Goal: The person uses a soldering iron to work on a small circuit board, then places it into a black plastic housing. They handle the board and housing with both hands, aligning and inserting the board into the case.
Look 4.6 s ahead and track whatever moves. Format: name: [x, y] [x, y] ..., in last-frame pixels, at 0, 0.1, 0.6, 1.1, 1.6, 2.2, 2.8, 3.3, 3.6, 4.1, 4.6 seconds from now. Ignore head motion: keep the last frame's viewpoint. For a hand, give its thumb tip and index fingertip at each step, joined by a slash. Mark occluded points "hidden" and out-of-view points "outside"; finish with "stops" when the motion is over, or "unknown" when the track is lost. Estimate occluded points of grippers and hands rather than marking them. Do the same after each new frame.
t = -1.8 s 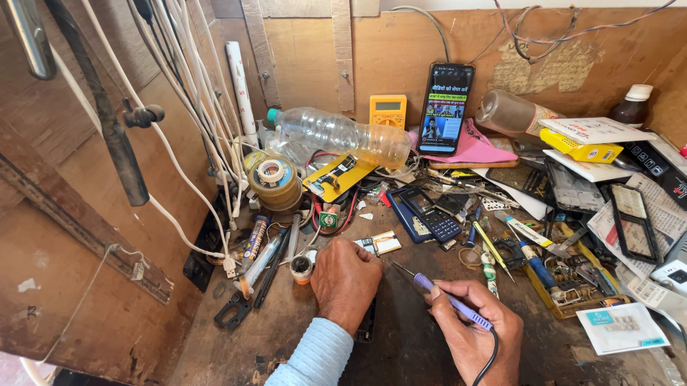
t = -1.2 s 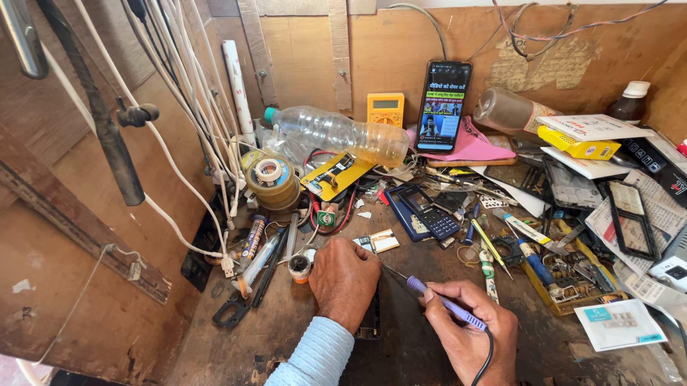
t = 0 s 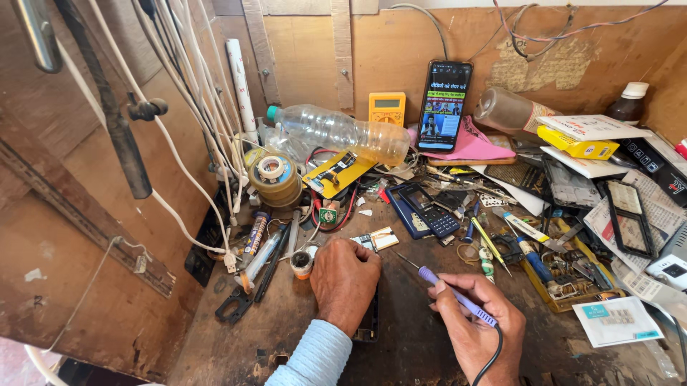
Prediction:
purple soldering iron: [451, 293] [449, 292] [449, 292] [448, 291] [449, 291] [439, 270] [432, 268] [430, 269] [431, 268] stops
right hand: [442, 288]/[440, 278] [442, 288]/[441, 277] [438, 288]/[439, 274] [437, 289]/[438, 276] [439, 287]/[439, 274] [427, 269]/[426, 256] [416, 264]/[416, 258] [415, 266]/[415, 259] [414, 266]/[415, 259] [421, 262]/[421, 256] [422, 263]/[422, 255]

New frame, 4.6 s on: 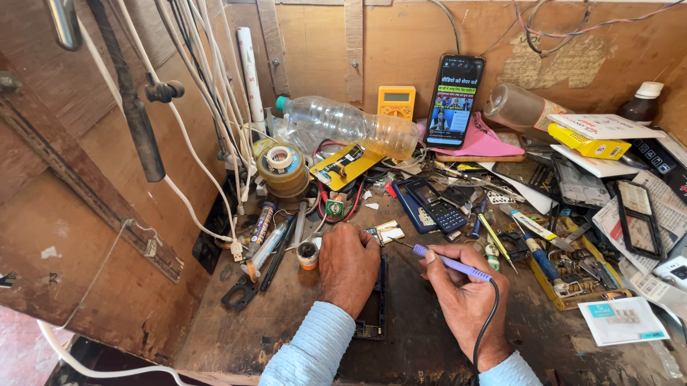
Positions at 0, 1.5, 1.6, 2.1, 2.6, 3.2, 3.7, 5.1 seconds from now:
purple soldering iron: [444, 262] [400, 229] [400, 230] [402, 229] [406, 227] [406, 228] [405, 227] [421, 224]
left hand: [374, 241]/[368, 248] [369, 239]/[362, 242] [369, 239]/[362, 243] [368, 242]/[364, 244] [369, 248]/[369, 219] stops
right hand: [431, 257]/[431, 249] [382, 253]/[384, 230] [382, 253]/[384, 230] [382, 249]/[388, 232] [384, 245]/[390, 230] [384, 243]/[392, 228] [384, 243]/[390, 229] [394, 229]/[404, 222]

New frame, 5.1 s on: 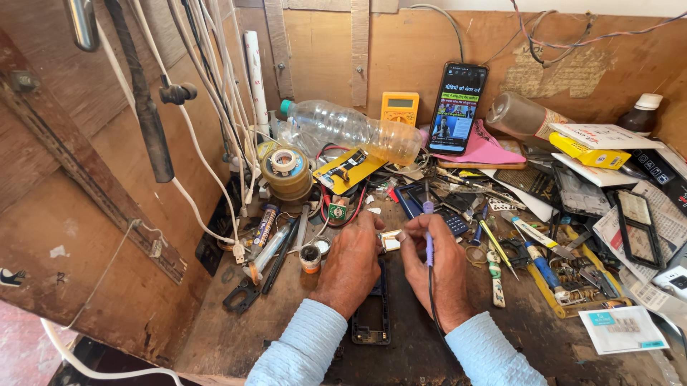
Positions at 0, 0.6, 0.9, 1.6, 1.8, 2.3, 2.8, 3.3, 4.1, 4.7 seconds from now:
purple soldering iron: [429, 229] [446, 251] [446, 281] [444, 284] stops
right hand: [402, 234]/[412, 228] [437, 248]/[438, 231] [431, 275]/[429, 266] [427, 279]/[426, 271] stops

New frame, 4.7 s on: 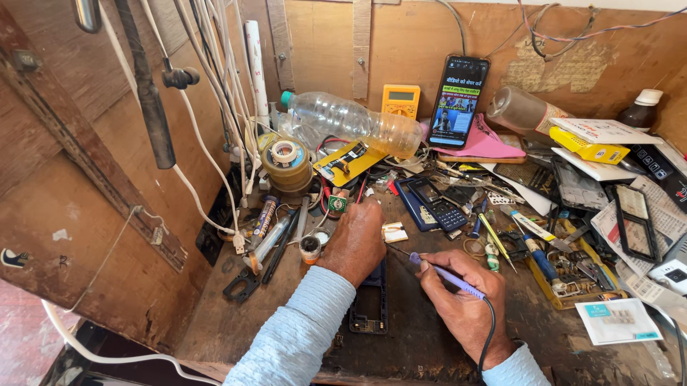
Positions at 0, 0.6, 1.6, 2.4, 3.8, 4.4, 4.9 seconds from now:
purple soldering iron: [440, 272] [441, 272] [442, 272] [465, 268] [459, 243] [453, 228] outside
left hand: [372, 232]/[373, 222] [373, 233]/[373, 222] [374, 228]/[373, 221] [375, 228]/[376, 223] [362, 232]/[367, 218] [375, 212]/[376, 199] [440, 234]/[437, 207]
right hand: [424, 268]/[423, 259] [425, 267]/[425, 258] [424, 266]/[424, 258] [447, 259]/[447, 252] [443, 237]/[443, 226] [437, 224]/[437, 218] [672, 258]/outside

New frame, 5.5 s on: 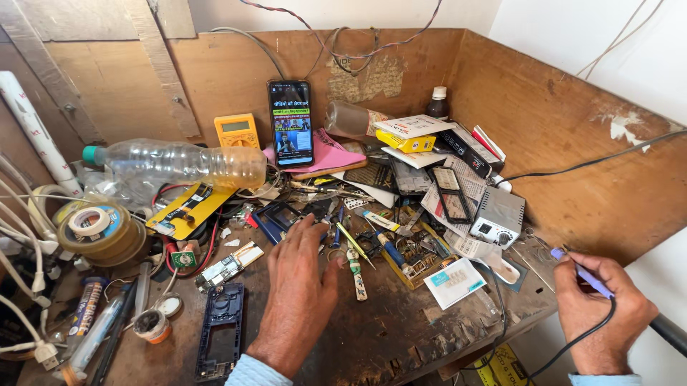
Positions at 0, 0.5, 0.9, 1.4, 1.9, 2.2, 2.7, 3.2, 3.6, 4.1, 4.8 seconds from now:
purple soldering iron: [577, 270] [549, 255] [526, 245] hidden hidden hidden hidden hidden hidden hidden hidden
small phone circuit board: [230, 267] [230, 267] [230, 267] [230, 267] [230, 267] [230, 267] [243, 249] [241, 249] [238, 253] [224, 255] [272, 270]
dark plastic phone housing: [221, 330] [221, 330] [221, 330] [221, 330] [221, 330] [221, 330] [221, 330] [221, 330] [221, 330] [251, 325] [278, 281]
left hand: [336, 262]/[323, 227] [313, 268]/[300, 237] [253, 287]/[241, 266] [249, 323]/[217, 288] [248, 312]/[225, 284] [217, 278]/[215, 260] [235, 260]/[231, 248] [234, 255]/[228, 242] [233, 256]/[227, 250] [231, 260]/[223, 255] [267, 295]/[258, 277]
right hand: [571, 261]/[572, 263] [541, 247]/[547, 245] [498, 244]/[502, 235] [461, 251]/[465, 238] [303, 287]/[302, 272] [295, 293]/[297, 280] [292, 299]/[294, 284] [290, 301]/[293, 287] [259, 300]/[272, 277] [270, 297]/[277, 280] [285, 278]/[293, 265]

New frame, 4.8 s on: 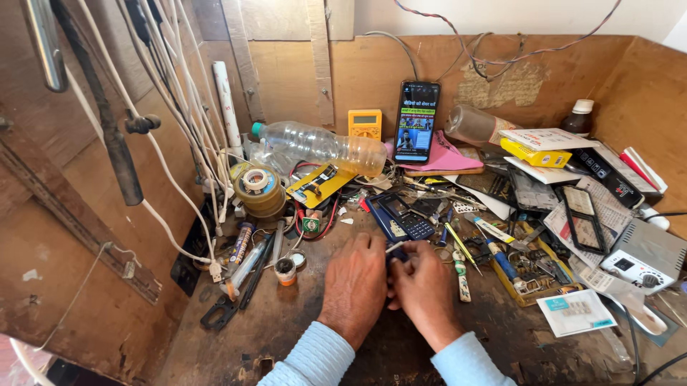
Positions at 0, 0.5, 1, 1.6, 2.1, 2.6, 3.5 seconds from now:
small phone circuit board: [393, 249] [380, 268] [367, 264] [363, 240] [357, 228] stops
dark plastic phone housing: [395, 261] [368, 254] [345, 270] [338, 235] [327, 212] [323, 213] [320, 215]
left hand: [379, 272]/[375, 253] [377, 295]/[361, 252] [359, 280]/[346, 237] [345, 261]/[335, 231] [344, 251]/[334, 221] stops
right hand: [394, 262]/[402, 252] [416, 266]/[418, 253] [373, 283]/[369, 250] [369, 257]/[366, 228] [362, 245]/[361, 216] stops

